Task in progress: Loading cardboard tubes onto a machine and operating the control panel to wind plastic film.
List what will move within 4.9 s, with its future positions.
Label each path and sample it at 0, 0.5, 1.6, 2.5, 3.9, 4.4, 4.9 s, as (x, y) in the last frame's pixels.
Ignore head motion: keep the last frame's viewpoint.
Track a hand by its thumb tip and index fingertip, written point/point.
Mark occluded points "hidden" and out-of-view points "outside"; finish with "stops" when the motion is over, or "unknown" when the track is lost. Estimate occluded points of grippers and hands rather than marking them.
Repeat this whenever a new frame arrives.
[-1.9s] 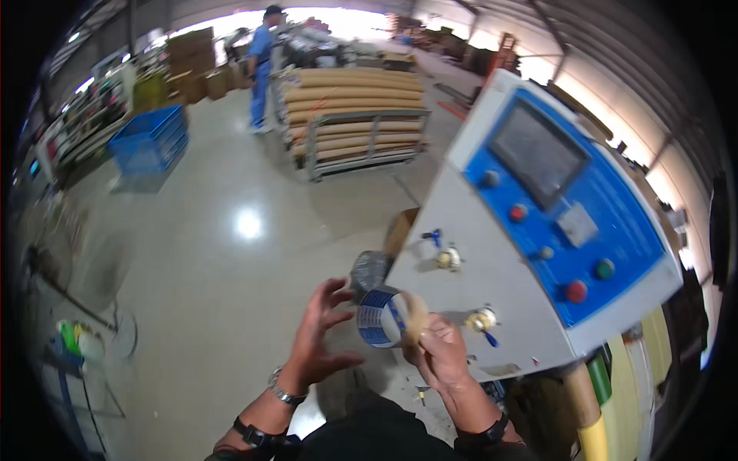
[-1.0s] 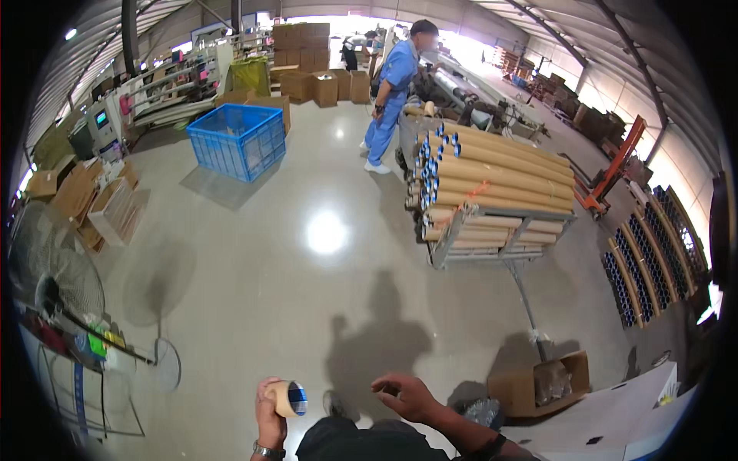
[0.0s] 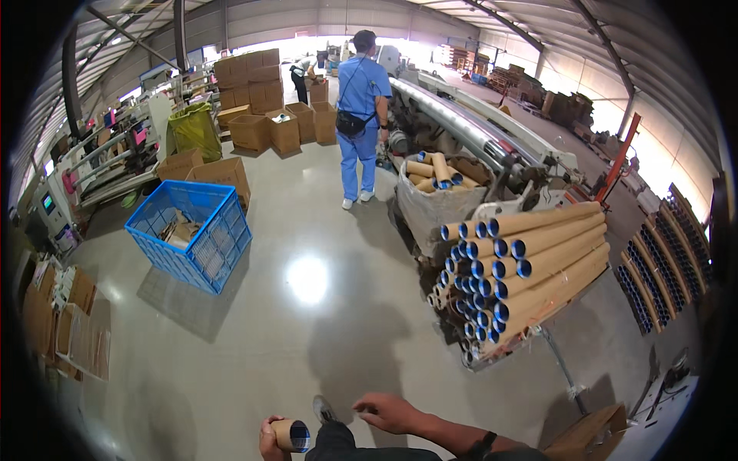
wide brown tape roll: (291, 436) (249, 273) (260, 143) (285, 90) (317, 85) (323, 86) (326, 86)
left hand: (263, 427)/(278, 417) (235, 261)/(248, 262) (256, 137)/(260, 141) (282, 87)/(286, 90) (316, 80)/(321, 83) (320, 85)/(326, 85) (322, 83)/(330, 86)
right hand: (362, 417)/(356, 408) (317, 291)/(318, 287) (289, 150)/(290, 151) (290, 97)/(292, 95) (314, 88)/(315, 89) (321, 86)/(322, 87) (322, 87)/(323, 88)

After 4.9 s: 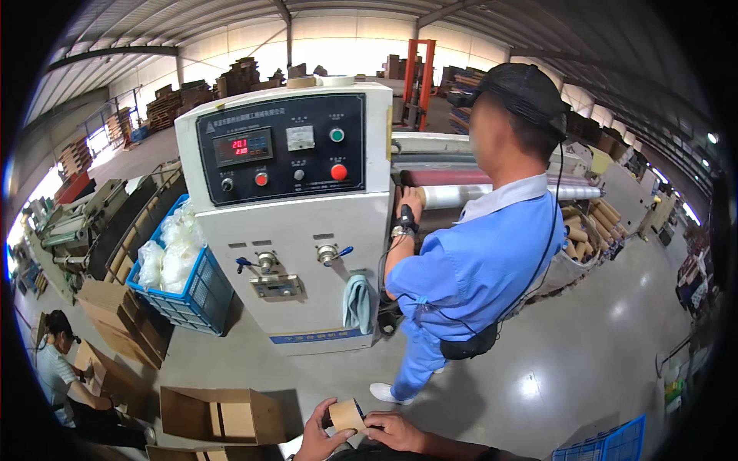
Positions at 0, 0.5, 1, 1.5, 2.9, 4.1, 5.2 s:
wide brown tape roll: (347, 417) (362, 407) (363, 409) (366, 411) (368, 410) (364, 414) (357, 412)
left hand: (356, 432)/(337, 399) (370, 422)/(351, 389) (372, 424)/(351, 390) (372, 426)/(354, 394) (375, 423)/(358, 391) (371, 431)/(355, 399) (365, 431)/(347, 399)
right hand: (364, 432)/(364, 428) (379, 423)/(378, 419) (381, 425)/(380, 420) (382, 426)/(382, 425) (390, 420)/(390, 423) (383, 432)/(380, 429) (376, 433)/(375, 431)

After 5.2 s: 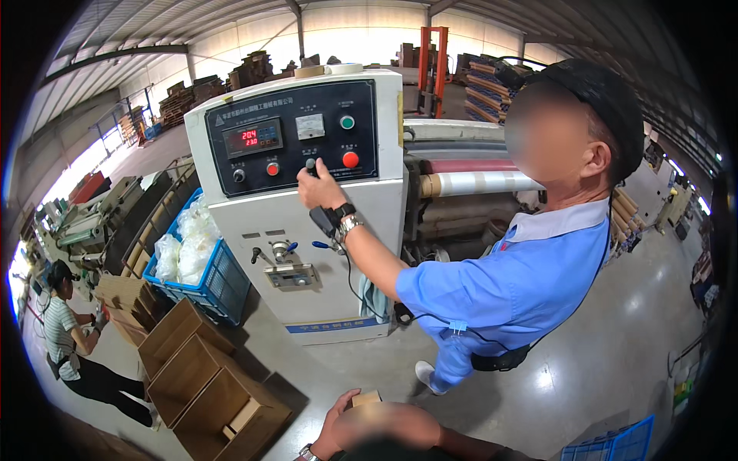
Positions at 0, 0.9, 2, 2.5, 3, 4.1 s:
left hand: (374, 423)/(358, 390) (377, 422)/(362, 388) (374, 423)/(358, 391) (375, 424)/(359, 391) (375, 424)/(358, 392) (366, 420)/(347, 380)

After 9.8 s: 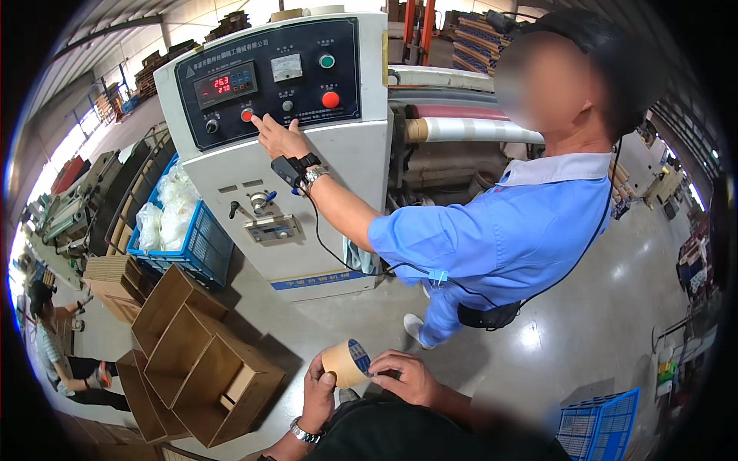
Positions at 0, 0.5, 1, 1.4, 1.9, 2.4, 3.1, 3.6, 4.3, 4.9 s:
wide brown tape roll: (346, 363) (337, 361) (343, 363) (344, 360) (344, 361) (346, 367) (343, 364) (343, 364) (351, 371) (351, 383)
left hand: (328, 376)/(335, 351) (316, 369)/(321, 352) (326, 377)/(333, 352) (334, 377)/(335, 354) (334, 377)/(333, 354) (333, 377)/(333, 354) (336, 379)/(334, 356) (333, 380)/(334, 356) (345, 391)/(329, 353) (335, 387)/(332, 366)

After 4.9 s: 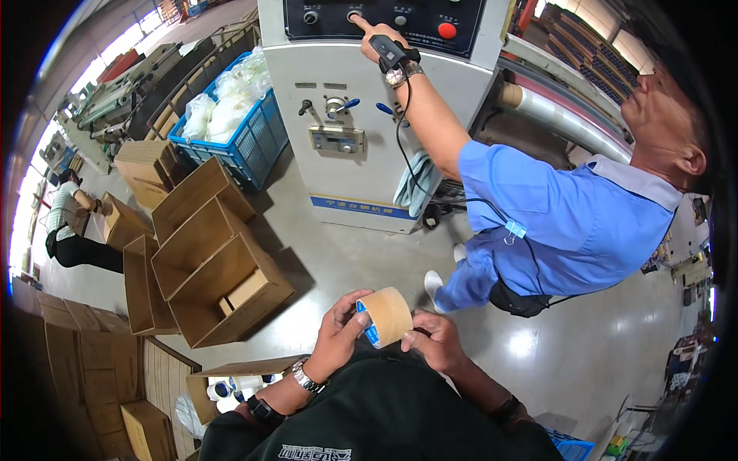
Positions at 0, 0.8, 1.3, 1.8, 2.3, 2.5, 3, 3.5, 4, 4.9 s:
wide brown tape roll: (384, 317) (401, 341) (492, 380) (479, 386) (314, 302) (238, 161) outside outside stops
narrow brown tape roll: outside outside outside outside outside outside outside outside outside (268, 16)
left hand: (368, 317)/(369, 293) (405, 354)/(404, 317) (499, 392)/(500, 358) (484, 403)/(490, 366) (318, 321)/(307, 296) (240, 188)/(220, 183) outside outside outside (261, 31)/(259, 32)
right hand: (405, 335)/(403, 338) (413, 362)/(416, 361) (496, 395)/(497, 393) (486, 398)/(485, 397) (430, 359)/(430, 347) (438, 355)/(440, 348) (435, 351)/(436, 353) (362, 65)/(367, 68) (359, 14)/(364, 10) (321, 153)/(322, 146)

